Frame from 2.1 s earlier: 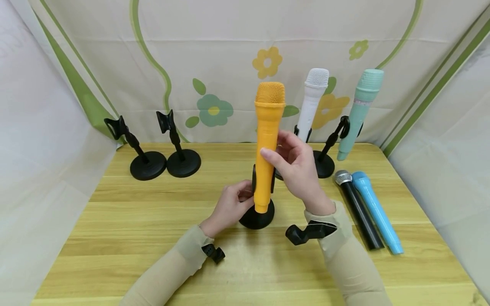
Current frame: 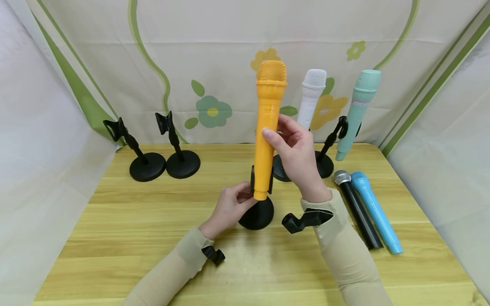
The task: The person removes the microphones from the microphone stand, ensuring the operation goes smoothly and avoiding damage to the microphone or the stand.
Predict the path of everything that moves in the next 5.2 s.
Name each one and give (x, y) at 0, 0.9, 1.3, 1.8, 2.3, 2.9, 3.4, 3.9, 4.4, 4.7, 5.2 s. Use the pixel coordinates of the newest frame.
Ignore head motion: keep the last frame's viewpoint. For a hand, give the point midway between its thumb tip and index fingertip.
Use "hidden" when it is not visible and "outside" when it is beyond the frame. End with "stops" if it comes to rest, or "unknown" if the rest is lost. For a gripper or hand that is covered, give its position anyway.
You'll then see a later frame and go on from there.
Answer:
orange microphone: (266, 128) (267, 123) (268, 119) (270, 114) (281, 106) (314, 92) (315, 105) (307, 126) (306, 151) (304, 166) (306, 183)
right hand: (265, 123) (266, 116) (267, 112) (270, 106) (284, 96) (316, 84) (316, 100) (309, 122) (307, 148) (305, 162) (308, 177)

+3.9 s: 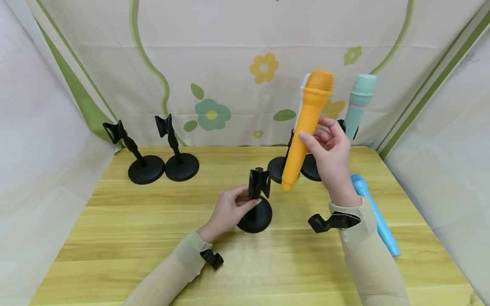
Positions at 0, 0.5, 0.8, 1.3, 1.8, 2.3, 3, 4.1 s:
orange microphone: (305, 129) (304, 154) (302, 168) (305, 186) (312, 201) (324, 209) (329, 213) (332, 215)
right hand: (308, 125) (305, 151) (304, 164) (306, 180) (311, 193) (322, 197) (327, 200) (330, 202)

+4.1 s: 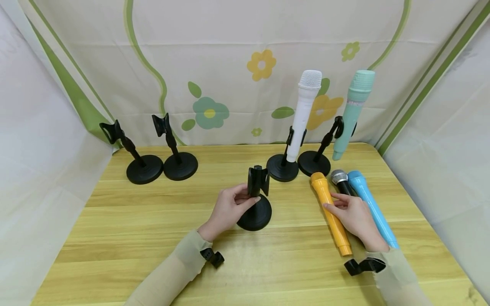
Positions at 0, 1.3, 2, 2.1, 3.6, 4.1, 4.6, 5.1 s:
right hand: (329, 199) (339, 201) (340, 201) (341, 200) (284, 179) (272, 183) (262, 173) (259, 174)

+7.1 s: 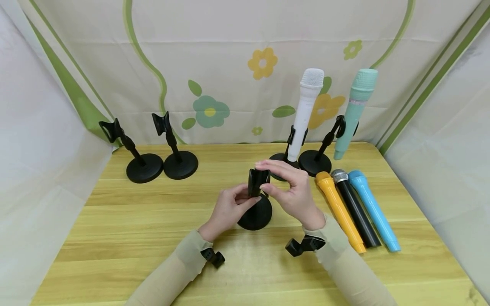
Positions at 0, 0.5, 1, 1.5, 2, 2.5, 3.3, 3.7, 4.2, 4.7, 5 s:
black microphone stand: (256, 199) (256, 201) (255, 203) (255, 203) (255, 203) (255, 203) (255, 203) (245, 189) (229, 161) (218, 152) (215, 152)
left hand: (260, 195) (260, 195) (258, 194) (259, 195) (258, 195) (259, 196) (258, 196) (247, 182) (230, 154) (220, 143) (216, 144)
right hand: (259, 178) (258, 181) (257, 188) (258, 189) (258, 188) (282, 180) (300, 159) (299, 155) (298, 151) (299, 147) (298, 144)

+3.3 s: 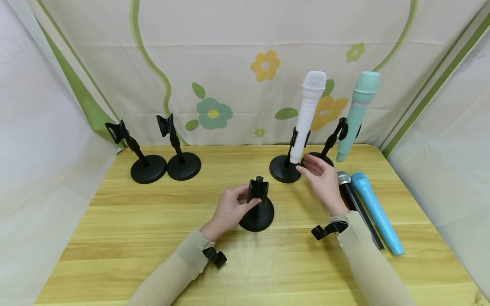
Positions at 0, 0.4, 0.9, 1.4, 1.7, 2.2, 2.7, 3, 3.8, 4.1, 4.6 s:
black microphone stand: (257, 204) (247, 190) (232, 162) (221, 153) (218, 153) stops
white microphone: (306, 116) (306, 116) (306, 116) (306, 116) (307, 116) (306, 115) (307, 117) (307, 117) (294, 136) (279, 151) (265, 162)
black microphone stand: (289, 157) (289, 157) (289, 157) (290, 157) (290, 157) (290, 157) (291, 157) (291, 158) (280, 176) (267, 193) (259, 205)
left hand: (261, 197) (250, 184) (233, 155) (223, 145) (219, 145) (217, 145) (214, 150) (204, 153) (243, 180) (255, 188) (258, 198)
right hand: (303, 161) (301, 156) (300, 153) (301, 149) (300, 146) (301, 143) (301, 143) (302, 143) (287, 159) (272, 174) (261, 184)

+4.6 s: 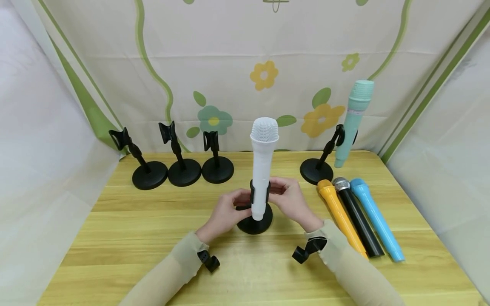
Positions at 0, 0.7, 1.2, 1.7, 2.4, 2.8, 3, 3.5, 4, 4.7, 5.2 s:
right hand: (260, 189) (285, 171) (274, 163) (264, 166) (262, 167) (263, 166) (262, 166) (262, 164) (264, 163) (260, 175) (261, 174)

